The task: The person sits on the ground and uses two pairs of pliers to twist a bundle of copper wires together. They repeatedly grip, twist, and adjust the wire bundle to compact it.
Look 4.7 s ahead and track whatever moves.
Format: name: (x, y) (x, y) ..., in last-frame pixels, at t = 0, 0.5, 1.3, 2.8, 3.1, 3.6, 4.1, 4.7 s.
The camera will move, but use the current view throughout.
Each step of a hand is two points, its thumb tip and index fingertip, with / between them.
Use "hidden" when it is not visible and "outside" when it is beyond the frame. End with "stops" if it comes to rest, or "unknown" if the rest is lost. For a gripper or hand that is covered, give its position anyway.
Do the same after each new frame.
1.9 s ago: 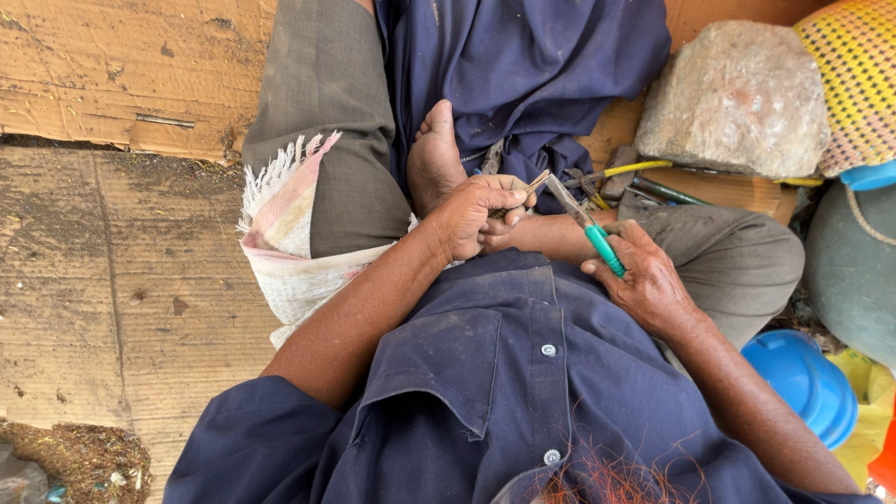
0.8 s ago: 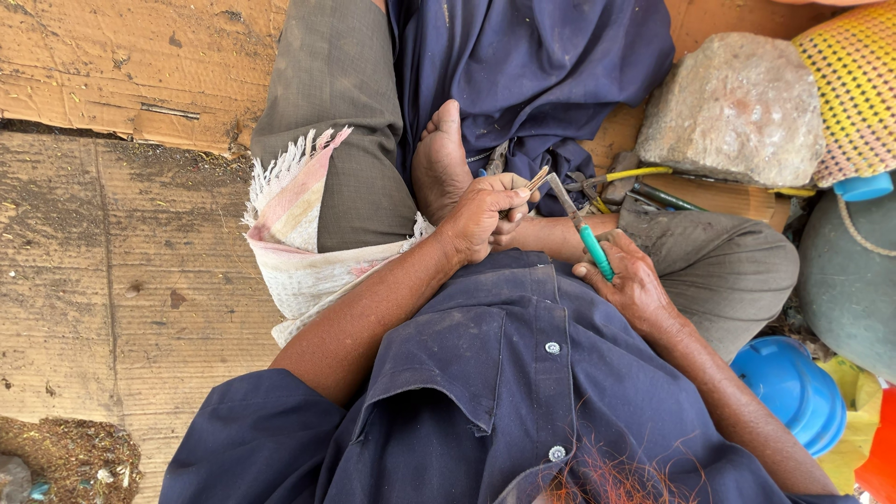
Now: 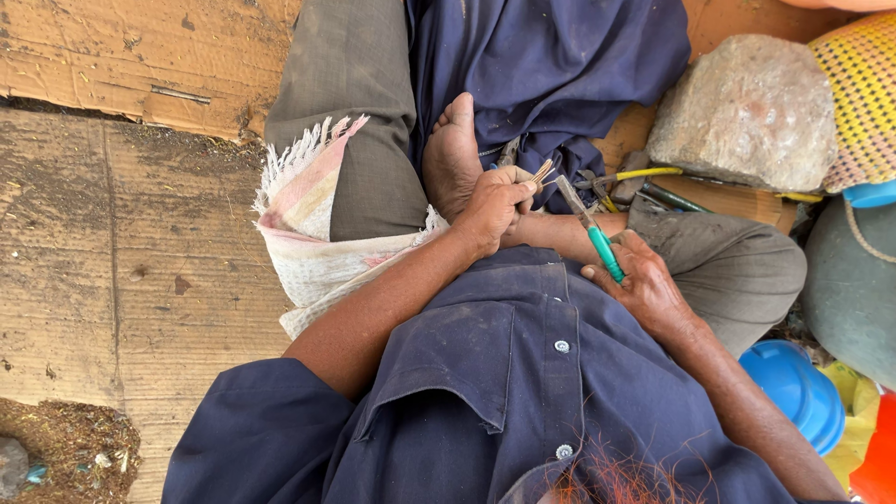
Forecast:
green-handled pliers: (592, 231) (592, 233) (612, 231) (628, 193) (626, 194) (620, 191) (605, 190) (645, 158)
blue-handled pliers: (508, 155) (508, 155) (502, 172) (539, 187) (551, 179) (552, 168) (528, 162) (487, 183)
copper wire bundle: (536, 179) (528, 168) (542, 164) (601, 89) (604, 85) (600, 84) (574, 93) (557, 160)
left hand: (532, 184)/(536, 189) (532, 171)/(535, 175) (513, 152)/(519, 156) (522, 211)/(513, 202) (543, 196)/(543, 186) (554, 182)/(540, 180) (547, 182)/(536, 178) (472, 218)/(474, 196)
right hand: (585, 274)/(601, 265) (595, 279)/(611, 263) (604, 270)/(616, 250) (600, 229)/(624, 213) (596, 227)/(621, 212) (591, 225)/(618, 207) (583, 229)/(604, 214) (672, 214)/(663, 189)

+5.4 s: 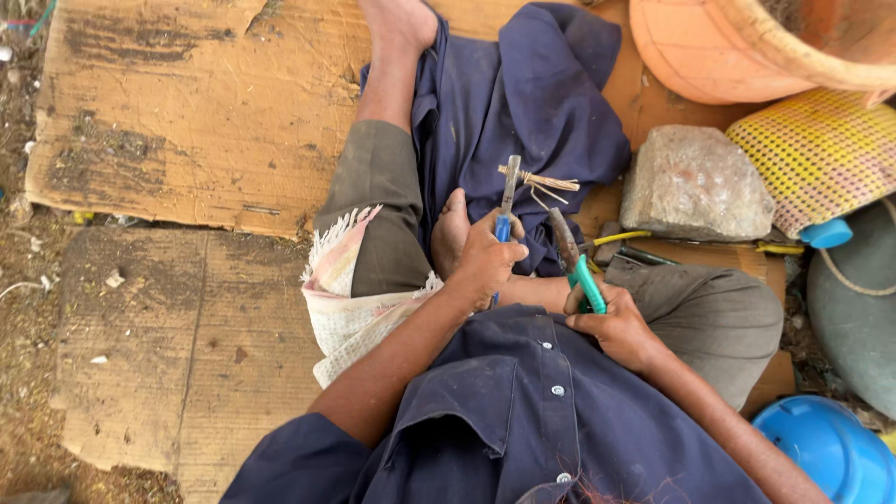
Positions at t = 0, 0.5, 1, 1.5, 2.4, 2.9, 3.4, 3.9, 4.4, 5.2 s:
green-handled pliers: (577, 263) (632, 230) (578, 259) (610, 268) (656, 267) (581, 269) (668, 222) (579, 258) (670, 256) (584, 244)
blue-handled pliers: (504, 220) (495, 224) (498, 228) (504, 229) (487, 259) (498, 208) (493, 239) (496, 211) (359, 115) (481, 216)
copper wire bundle: (540, 179) (542, 193) (541, 195) (543, 194) (543, 257) (538, 169) (548, 219) (535, 168) (377, 37) (509, 155)
left hand: (521, 249)/(516, 234) (494, 245)/(494, 227) (507, 262)/(506, 246) (500, 242)/(499, 217) (475, 276)/(487, 261) (511, 246)/(508, 233) (489, 260)/(491, 248) (519, 240)/(512, 226) (403, 149)/(389, 145) (510, 237)/(504, 224)
right hand: (575, 317)/(578, 312) (647, 301)/(646, 282) (586, 316)/(589, 304) (630, 327)/(635, 312) (695, 318)/(686, 275) (596, 332)/(594, 324) (698, 272)/(685, 247) (601, 310)/(601, 296) (658, 325)/(662, 302) (588, 286)/(585, 243)

